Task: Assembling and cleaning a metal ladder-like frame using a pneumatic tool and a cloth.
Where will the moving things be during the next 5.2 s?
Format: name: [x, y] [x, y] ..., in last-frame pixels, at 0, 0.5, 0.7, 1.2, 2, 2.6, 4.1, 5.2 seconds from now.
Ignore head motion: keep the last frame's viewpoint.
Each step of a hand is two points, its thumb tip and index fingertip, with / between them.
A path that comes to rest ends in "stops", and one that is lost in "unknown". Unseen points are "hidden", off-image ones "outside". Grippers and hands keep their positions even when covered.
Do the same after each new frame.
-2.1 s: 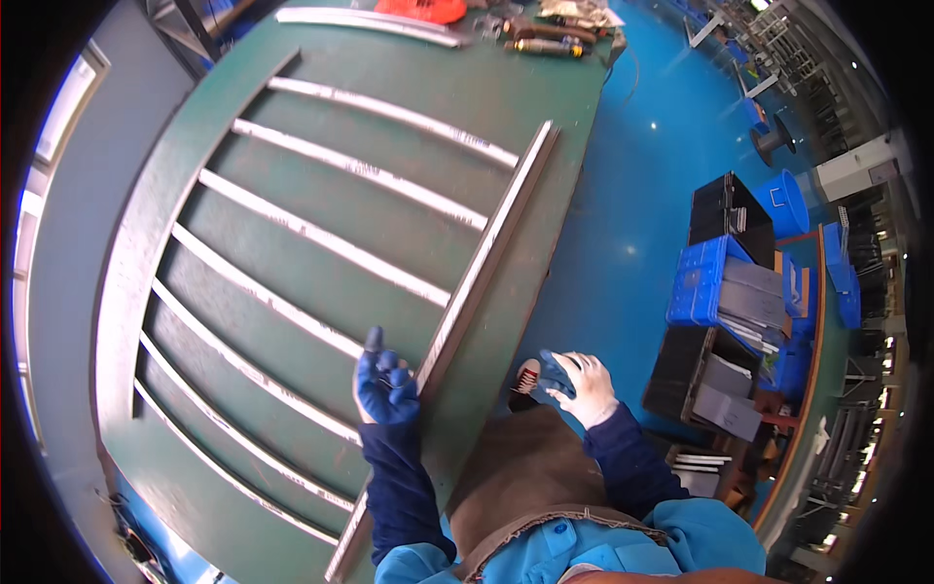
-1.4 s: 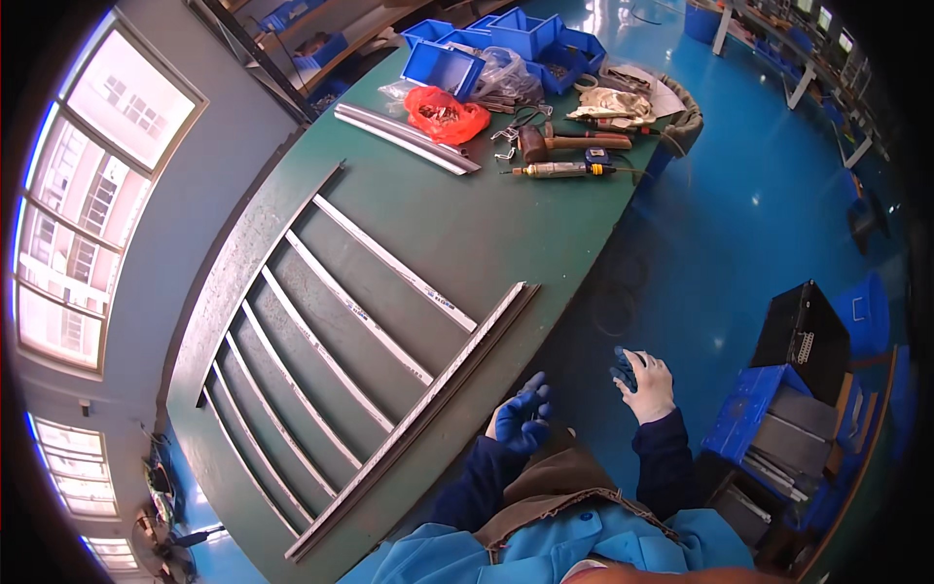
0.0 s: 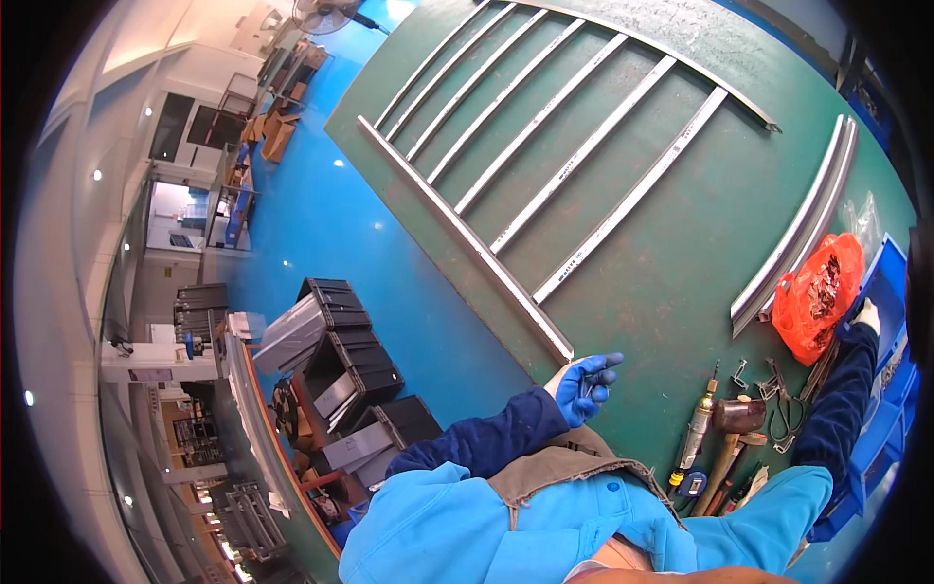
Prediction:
handful of long screws: [591, 387] [558, 389] [559, 392] [560, 402] [569, 420] hidden hidden hidden
long steel screw: hidden hidden hidden hidden hidden hidden [392, 186] [410, 179]
left hand: [599, 358]/[618, 356] [569, 352]/[594, 351] [570, 356]/[595, 356] [569, 364]/[594, 362] [572, 369]/[598, 378] [403, 389]/[409, 368] [370, 145]/[373, 154] [421, 153]/[423, 154]
right hand: [856, 319]/[865, 299] [864, 304]/[866, 296] [841, 313]/[853, 300] [858, 307]/[866, 302] [580, 416]/[569, 402] [390, 405]/[375, 393] [387, 200]/[390, 187] [405, 187]/[407, 181]

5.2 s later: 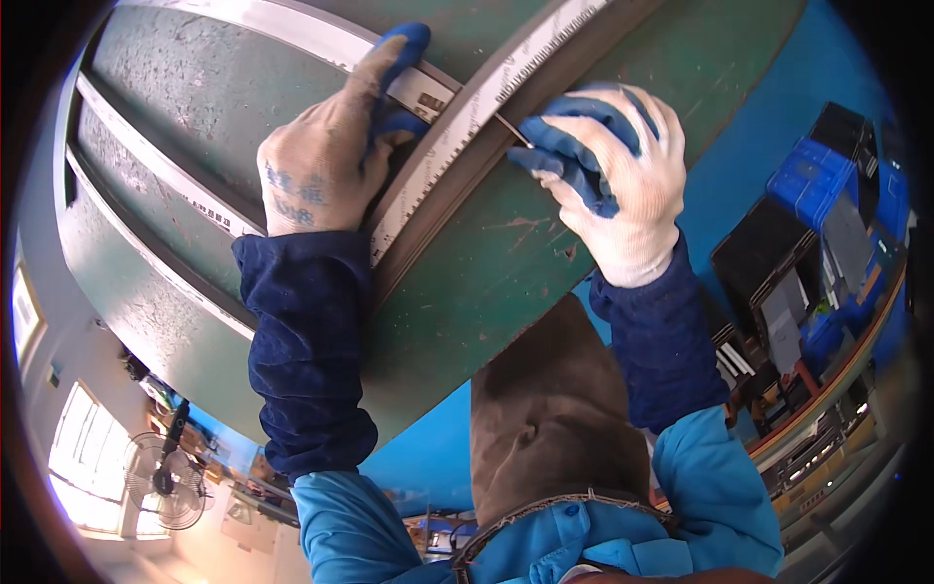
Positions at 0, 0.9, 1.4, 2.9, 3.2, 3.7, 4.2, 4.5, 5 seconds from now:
left hand: [382, 123]/[415, 29] [401, 133]/[424, 37] [403, 123]/[396, 26] [365, 113]/[389, 32] [383, 109]/[407, 20] [407, 109]/[430, 17] [399, 118]/[424, 23] [398, 119]/[420, 23] [390, 115]/[413, 21]
right hand: [535, 165]/[534, 126] [542, 144]/[537, 103] [570, 141]/[571, 81] [521, 181]/[520, 127] [511, 171]/[512, 121] [502, 157]/[492, 99] [508, 171]/[494, 141] [522, 161]/[484, 132] [497, 171]/[505, 87]

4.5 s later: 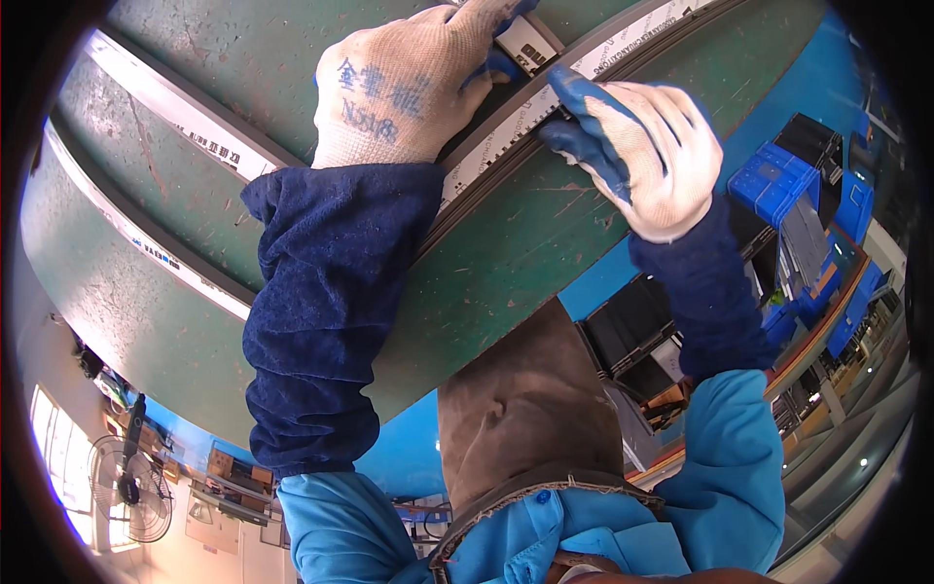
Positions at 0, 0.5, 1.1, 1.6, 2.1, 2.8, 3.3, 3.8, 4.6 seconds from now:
long steel screw: hidden hidden hidden hidden [345, 172] [434, 245] [433, 217] [456, 223] hidden
left hand: [466, 67]/outside [463, 60]/outside [527, 5]/outside [153, 52]/[375, 36] [375, 186]/[378, 137] [352, 191]/[341, 156] [300, 222]/[289, 140] [313, 224]/[342, 145] [325, 215]/[339, 144]
right hand: [575, 132]/[564, 97] [553, 138]/[588, 61] [594, 121]/[608, 67] [445, 132]/[422, 107] [378, 197]/[366, 149] [465, 268]/[461, 249] [466, 242]/[465, 219] [463, 243]/[470, 222] [462, 239]/[470, 204]

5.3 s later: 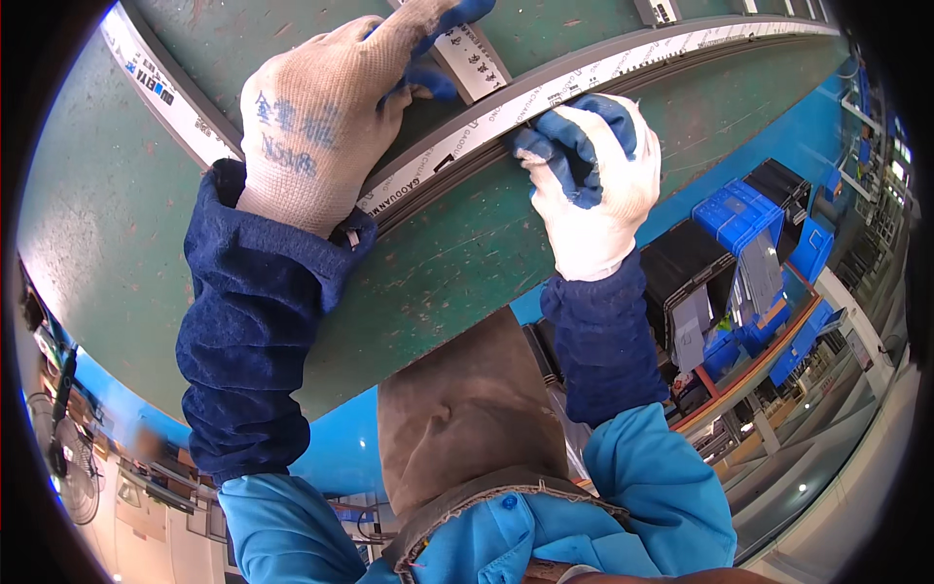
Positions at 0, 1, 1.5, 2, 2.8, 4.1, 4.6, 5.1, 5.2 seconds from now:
handful of long screws: hidden [284, 103] hidden hidden hidden [333, 100] [306, 134] [290, 158] [247, 184]
long steel screw: hidden [391, 77] [455, 120] [504, 158] hidden hidden hidden hidden hidden
long steel screw: hidden hidden hidden hidden hidden hidden hidden [272, 236] [311, 218]
left hand: [373, 87]/[433, 10] [312, 156]/outside [409, 47]/[432, 48] [415, 64]/outside [403, 94]/outside unknown
right hand: [514, 148]/[545, 115] [454, 104]/[444, 51] [483, 102]/[541, 44] [510, 186]/[535, 172] [497, 162]/[518, 138] [451, 145]/[484, 74] [343, 174]/[284, 141] [333, 236]/[304, 220] [351, 258]/[386, 192]

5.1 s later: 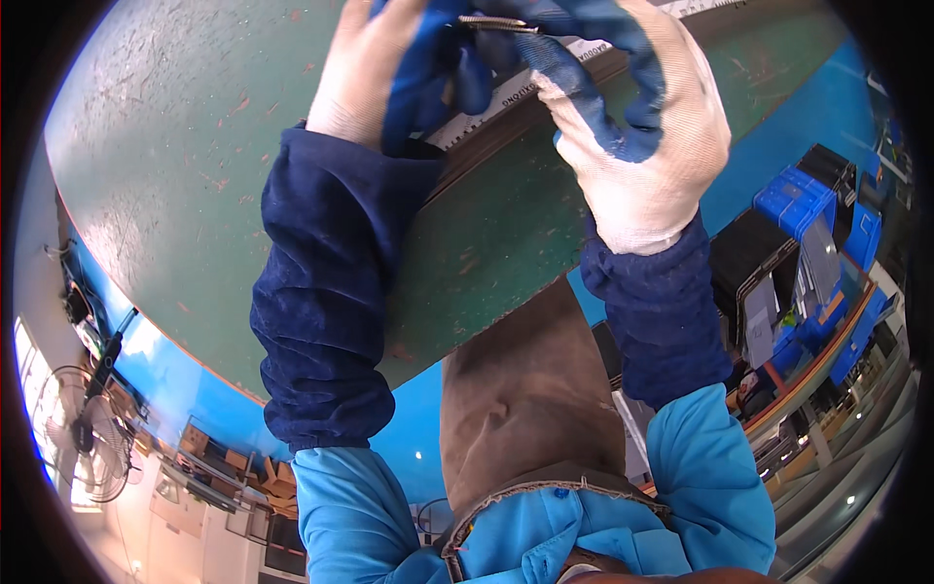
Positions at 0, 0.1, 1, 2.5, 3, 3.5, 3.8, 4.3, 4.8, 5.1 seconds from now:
handful of long screws: [479, 22] [451, 17] hidden hidden [348, 56] hidden hidden hidden hidden hidden
long steel screw: [511, 28] [539, 33] [522, 128] hidden hidden hidden hidden hidden hidden hidden
long steel screw: hidden hidden hidden hidden hidden hidden [565, 95] [544, 143] [520, 129] [502, 178]
left hand: outside outside outside outside [221, 4]/outside [156, 78]/outside outside/[271, 0] outside outside outside
right hand: [561, 50]/outside [566, 82]/[622, 12] [533, 157]/[566, 95] [518, 143]/[535, 82] [492, 95]/[517, 19] [404, 53]/[373, 30] [563, 127]/[588, 92] [552, 174]/[570, 155] [534, 152]/[554, 123] [541, 199]/[543, 185]

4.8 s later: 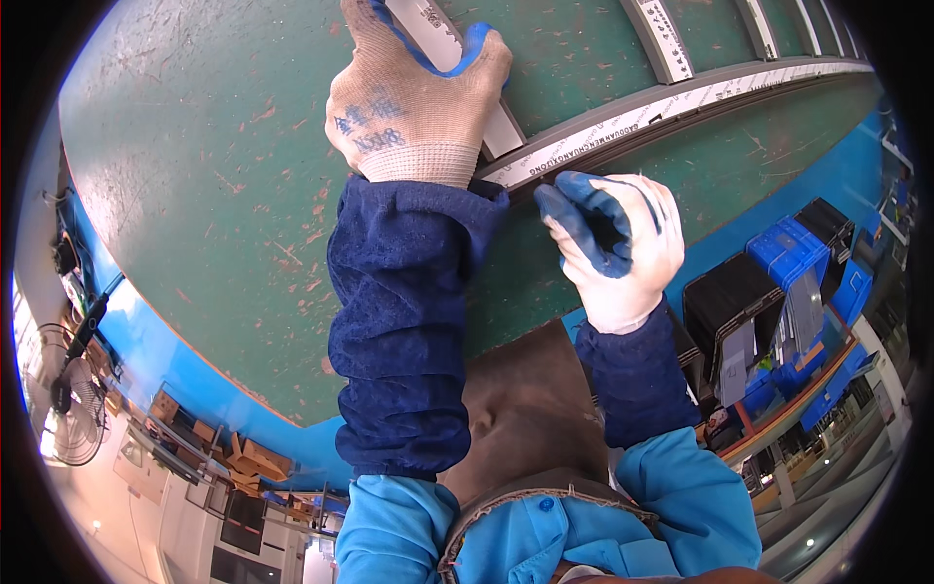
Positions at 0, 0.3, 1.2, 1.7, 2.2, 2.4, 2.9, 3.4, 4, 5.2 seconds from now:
long steel screw: [543, 181] [518, 221] [500, 183] [529, 199] hidden hidden hidden hidden hidden hidden
left hand: [483, 37]/outside [476, 24]/outside [494, 25]/outside [511, 31]/outside [483, 30]/outside [476, 30]/outside [415, 25]/[349, 2] [753, 143]/[751, 99] [846, 112]/[845, 96] unknown
right hand: [551, 204]/[576, 183] [550, 244]/[555, 235] [516, 214]/[531, 193] [526, 216]/[554, 190] [517, 214]/[547, 184] [511, 209]/[543, 184] [646, 331]/[682, 316] [775, 321]/[796, 318] [844, 229]/[853, 221] unknown

